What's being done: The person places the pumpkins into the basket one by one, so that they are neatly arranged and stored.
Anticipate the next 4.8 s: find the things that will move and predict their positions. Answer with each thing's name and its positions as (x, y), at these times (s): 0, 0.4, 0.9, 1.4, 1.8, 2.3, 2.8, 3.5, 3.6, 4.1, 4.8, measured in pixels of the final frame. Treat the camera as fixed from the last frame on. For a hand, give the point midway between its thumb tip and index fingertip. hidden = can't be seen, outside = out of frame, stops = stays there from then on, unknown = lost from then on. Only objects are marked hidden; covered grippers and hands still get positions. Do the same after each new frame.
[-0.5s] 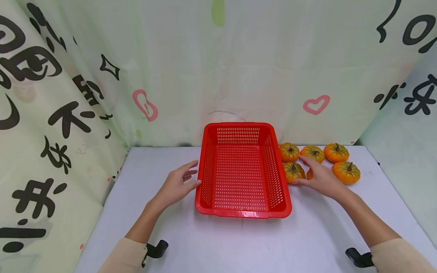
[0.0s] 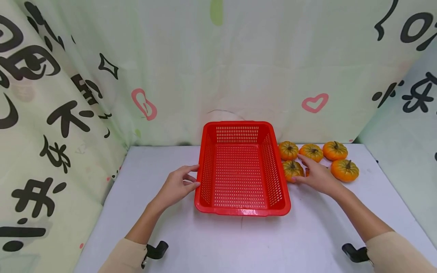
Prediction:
small orange pumpkin: (292, 171) (292, 171) (290, 171) (290, 171) (292, 171) (300, 165) (302, 158) (279, 148) (275, 147) (258, 143) (235, 138)
right hand: (297, 166) (293, 167) (292, 169) (292, 170) (293, 169) (302, 163) (303, 157) (282, 148) (278, 146) (262, 143) (240, 138)

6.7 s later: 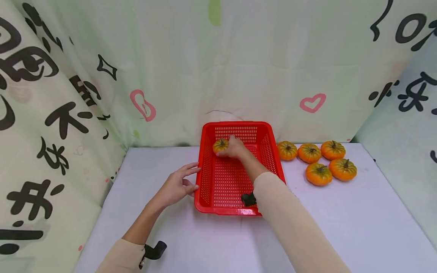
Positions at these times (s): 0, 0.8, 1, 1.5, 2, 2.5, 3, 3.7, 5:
right hand: (229, 146) (245, 126) (251, 125) (269, 131) (287, 146) (312, 155) (326, 162) (320, 167) (320, 169)

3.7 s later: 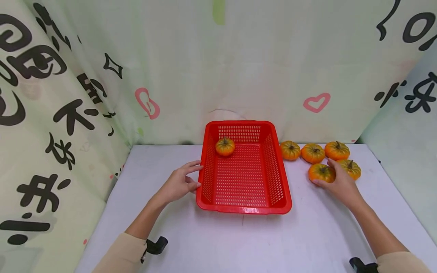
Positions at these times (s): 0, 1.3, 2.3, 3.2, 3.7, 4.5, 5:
small orange pumpkin: (322, 174) (322, 172) (305, 148) (279, 135) (261, 132) (247, 137) (247, 143)
right hand: (324, 168) (323, 169) (307, 147) (282, 134) (266, 132) (252, 136) (253, 143)

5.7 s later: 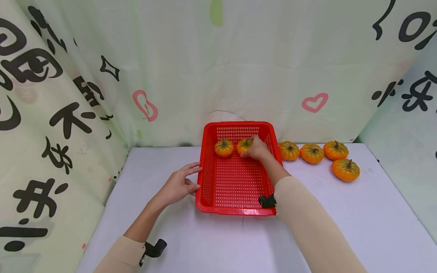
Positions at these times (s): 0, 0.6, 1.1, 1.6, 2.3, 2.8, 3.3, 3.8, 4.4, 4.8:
right hand: (252, 146) (251, 146) (253, 142) (258, 131) (282, 125) (315, 136) (343, 144) (356, 159) (352, 166) (352, 167)

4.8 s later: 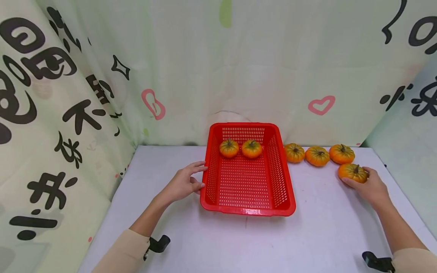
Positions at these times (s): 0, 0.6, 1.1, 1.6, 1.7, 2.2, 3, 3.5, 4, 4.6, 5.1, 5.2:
small orange pumpkin: (353, 174) (351, 171) (337, 162) (314, 154) (310, 152) (286, 145) (256, 145) (242, 149) (233, 159) (228, 168) stops
right hand: (358, 171) (358, 167) (341, 159) (318, 154) (313, 153) (290, 145) (260, 145) (247, 149) (237, 158) (233, 165) stops

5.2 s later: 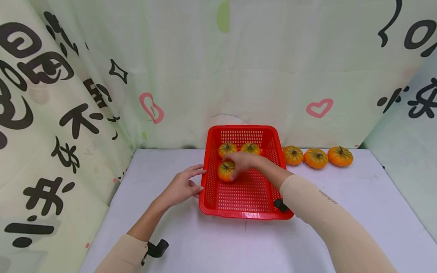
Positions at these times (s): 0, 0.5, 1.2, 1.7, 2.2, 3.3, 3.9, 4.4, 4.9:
right hand: (232, 169) (232, 170) (235, 167) (249, 156) (276, 142) (345, 146) (349, 151) (347, 152) (345, 153)

